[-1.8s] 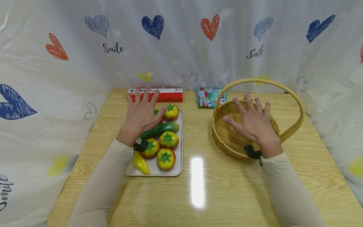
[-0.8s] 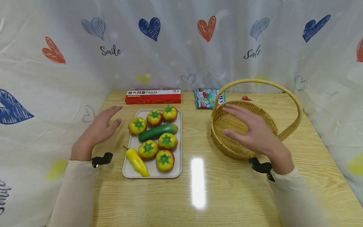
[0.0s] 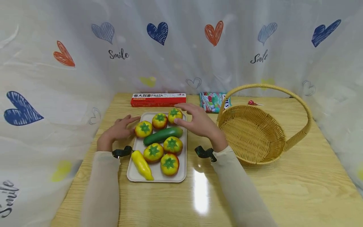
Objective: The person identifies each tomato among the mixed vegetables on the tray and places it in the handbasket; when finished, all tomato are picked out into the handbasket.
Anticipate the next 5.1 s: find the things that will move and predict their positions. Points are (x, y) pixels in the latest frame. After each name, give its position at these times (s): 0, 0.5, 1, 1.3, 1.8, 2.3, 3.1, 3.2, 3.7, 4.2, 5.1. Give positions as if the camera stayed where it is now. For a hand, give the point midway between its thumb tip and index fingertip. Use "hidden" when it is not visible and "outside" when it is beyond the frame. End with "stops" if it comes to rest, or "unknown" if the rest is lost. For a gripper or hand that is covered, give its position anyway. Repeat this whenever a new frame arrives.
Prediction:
yellow-red tomato: (175, 116) (175, 116) (175, 117) (175, 118) (174, 111) (212, 127) (231, 134) (228, 134) (228, 138) stops
right hand: (173, 114) (175, 114) (176, 116) (176, 117) (174, 111) (215, 127) (232, 133) (231, 133) (235, 133) (215, 135) (174, 139)

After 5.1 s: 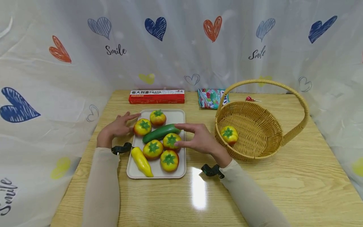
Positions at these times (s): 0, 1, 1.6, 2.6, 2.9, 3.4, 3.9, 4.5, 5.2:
yellow-red tomato: (172, 142) (174, 137) (199, 133) (245, 142) (235, 138) (238, 140) (233, 139) stops
right hand: (174, 136) (174, 138) (202, 133) (244, 141) (235, 139) (236, 135) (233, 135) (194, 154) (170, 164)

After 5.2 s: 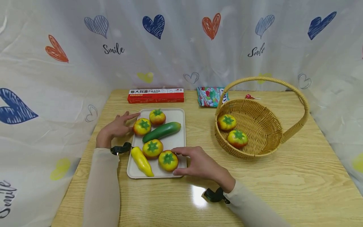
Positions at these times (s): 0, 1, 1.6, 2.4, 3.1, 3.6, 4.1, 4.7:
yellow-red tomato: (168, 161) (186, 157) (250, 139) (244, 142) (232, 136) stops
right hand: (170, 163) (183, 157) (248, 139) (242, 140) (232, 134) (233, 132) (204, 135) (165, 144)

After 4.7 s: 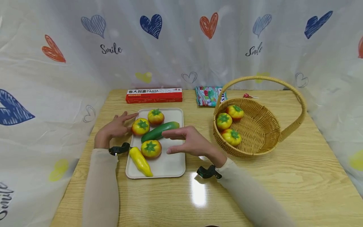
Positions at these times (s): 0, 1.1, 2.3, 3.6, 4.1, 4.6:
yellow-red tomato: (151, 149) (153, 149) (254, 140) (234, 137) stops
right hand: (163, 143) (153, 148) (252, 139) (233, 132) (195, 121) (163, 111)

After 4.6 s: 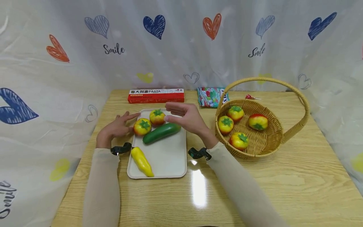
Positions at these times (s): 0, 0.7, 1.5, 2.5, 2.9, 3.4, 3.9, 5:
yellow-red tomato: (157, 117) (157, 117) (201, 120) (248, 125) stops
right hand: (165, 111) (155, 114) (201, 119) (248, 123) (235, 122) (189, 124) (151, 122) (139, 125)

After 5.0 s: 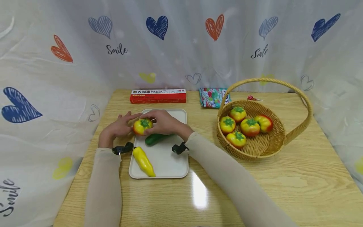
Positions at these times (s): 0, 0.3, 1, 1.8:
yellow-red tomato: (142, 127) (155, 127) (259, 138) (251, 145)
right hand: (141, 125) (155, 126) (256, 137) (248, 142)

